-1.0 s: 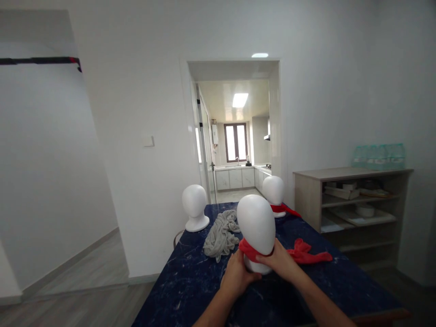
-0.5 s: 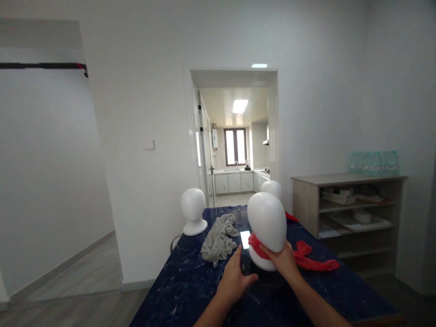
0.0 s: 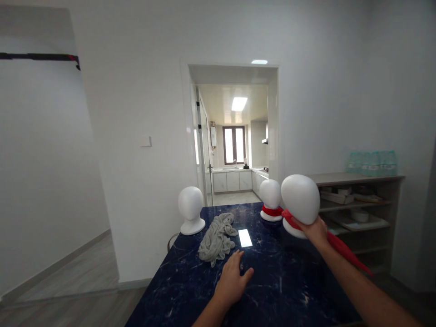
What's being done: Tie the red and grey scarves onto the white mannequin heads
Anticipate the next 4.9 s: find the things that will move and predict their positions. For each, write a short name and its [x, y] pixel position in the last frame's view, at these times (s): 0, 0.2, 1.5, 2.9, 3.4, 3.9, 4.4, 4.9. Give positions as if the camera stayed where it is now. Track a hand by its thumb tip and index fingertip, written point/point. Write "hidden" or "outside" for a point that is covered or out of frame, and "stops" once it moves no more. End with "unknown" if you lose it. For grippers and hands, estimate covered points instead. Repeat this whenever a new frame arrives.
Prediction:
white mannequin head: [300, 204] [294, 214] [285, 212] stops
red scarf: [310, 229] [303, 237] [295, 231] stops
white mannequin head: [191, 210] [191, 210] [191, 210] [193, 207] [194, 204] [235, 222] [254, 237] [255, 235]
left hand: [251, 271]/[244, 252] [250, 272]/[244, 254] [251, 270]/[246, 257] [198, 222]/[185, 218] [201, 218]/[191, 215] [240, 246]/[226, 232] [255, 266]/[242, 242] [253, 266]/[241, 242]
right hand: [294, 218]/[308, 213] [287, 225]/[301, 220] [297, 229]/[302, 220] [254, 250]/[252, 254] [256, 252]/[254, 253] [255, 238]/[251, 234] [257, 241]/[251, 238] [256, 243]/[250, 237]

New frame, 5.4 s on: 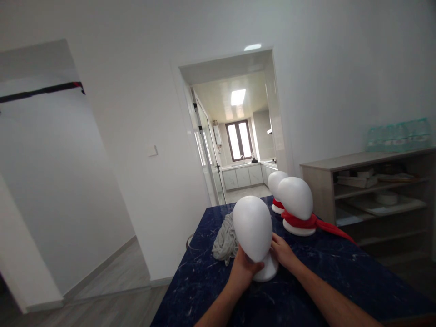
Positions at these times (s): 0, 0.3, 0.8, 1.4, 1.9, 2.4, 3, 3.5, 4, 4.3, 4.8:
white mannequin head: [254, 237] [253, 237] [253, 250] stops
grey scarf: [225, 240] [225, 240] [225, 240] [223, 241] [191, 261] [236, 255] [267, 247] [327, 227] [300, 212] [285, 232] [284, 263]
left hand: [264, 264]/[251, 238] [264, 266]/[251, 239] [233, 260]/[231, 248] [209, 237]/[209, 248] [174, 206]/[189, 204] [229, 210]/[246, 209] [212, 183]/[234, 180] [213, 180]/[229, 174] [197, 173]/[211, 169] [204, 194]/[215, 189] [208, 250]/[214, 237]
right hand: [267, 240]/[260, 234] [267, 241]/[260, 236] [273, 239]/[269, 238] [276, 239]/[272, 236] [294, 222]/[289, 224] unknown

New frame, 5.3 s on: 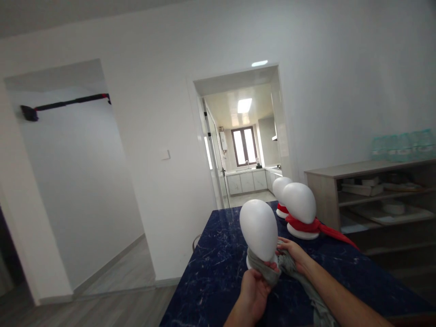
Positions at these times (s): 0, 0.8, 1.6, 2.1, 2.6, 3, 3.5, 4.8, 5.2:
grey scarf: [286, 267] [281, 270] [308, 284] [312, 285] [305, 283] [279, 278] [274, 280] [282, 280] [290, 270]
left hand: [263, 271]/[268, 261] [272, 273]/[270, 262] [276, 265]/[277, 260] [279, 268]/[275, 259] [273, 268]/[270, 260] [266, 266]/[266, 257] unknown
right hand: [277, 248]/[273, 236] [279, 262]/[280, 259] [267, 266]/[266, 262] [267, 264]/[270, 266] [271, 262]/[271, 265] [268, 254]/[270, 259] [278, 262]/[269, 249] [302, 299]/[296, 297] [317, 285]/[317, 288]

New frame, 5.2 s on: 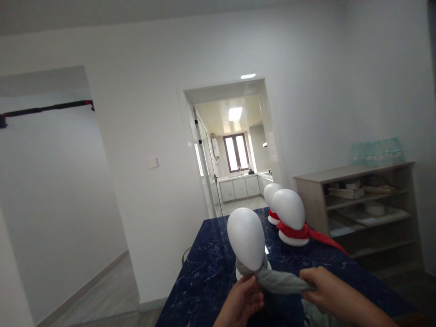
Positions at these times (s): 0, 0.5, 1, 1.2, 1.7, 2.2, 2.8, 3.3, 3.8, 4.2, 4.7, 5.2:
white mannequin head: [247, 246] [247, 248] [248, 247] [249, 247] [292, 249] [337, 233] [329, 237] [322, 241] stops
grey scarf: [281, 282] [290, 278] [288, 270] [303, 262] [323, 251] [333, 257] [337, 263] [340, 268] [340, 268] [340, 268] [340, 268] [314, 258]
left hand: [255, 278]/[254, 278] [252, 293]/[238, 253] [252, 293]/[240, 254] [250, 293]/[240, 256] [249, 285]/[244, 257] [249, 286]/[246, 261] [248, 287]/[248, 266] [257, 295]/[254, 267] [270, 298]/[265, 262] [269, 296]/[265, 263] [268, 292]/[265, 263] [254, 266]/[256, 257]
right hand: [309, 296]/[309, 299] [332, 286]/[327, 285] [301, 266]/[293, 249] [250, 274]/[255, 248] [292, 266]/[299, 252] [335, 252]/[342, 239] unknown

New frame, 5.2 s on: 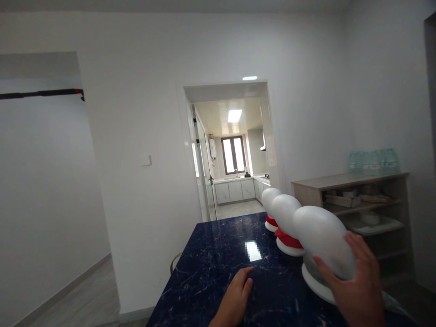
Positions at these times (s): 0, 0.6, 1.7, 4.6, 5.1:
white mannequin head: [324, 252] [323, 254] [235, 232] [235, 238] [235, 236]
grey scarf: [317, 272] [319, 284] [302, 277] [353, 264] [298, 314]
left hand: [251, 280]/[254, 269] [253, 283]/[254, 270] [238, 280]/[238, 260] outside unknown
right hand: [319, 257]/[347, 237] [320, 260]/[361, 246] [227, 238]/[251, 225] [349, 201]/[332, 209] outside/[238, 314]

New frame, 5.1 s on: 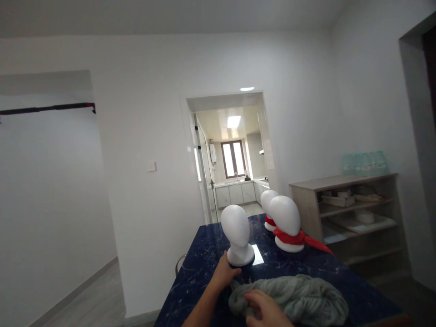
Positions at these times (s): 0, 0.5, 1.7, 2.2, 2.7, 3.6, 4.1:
white mannequin head: [286, 223] [286, 223] [286, 223] [286, 223] [287, 222] [242, 229] [239, 235]
red scarf: [298, 239] [298, 239] [298, 239] [298, 239] [299, 238] [254, 240] [252, 253]
white mannequin head: [236, 234] [236, 233] [200, 224] stops
grey scarf: [293, 299] [267, 292] stops
right hand: [251, 322]/[241, 301] [307, 313]/[289, 291] unknown

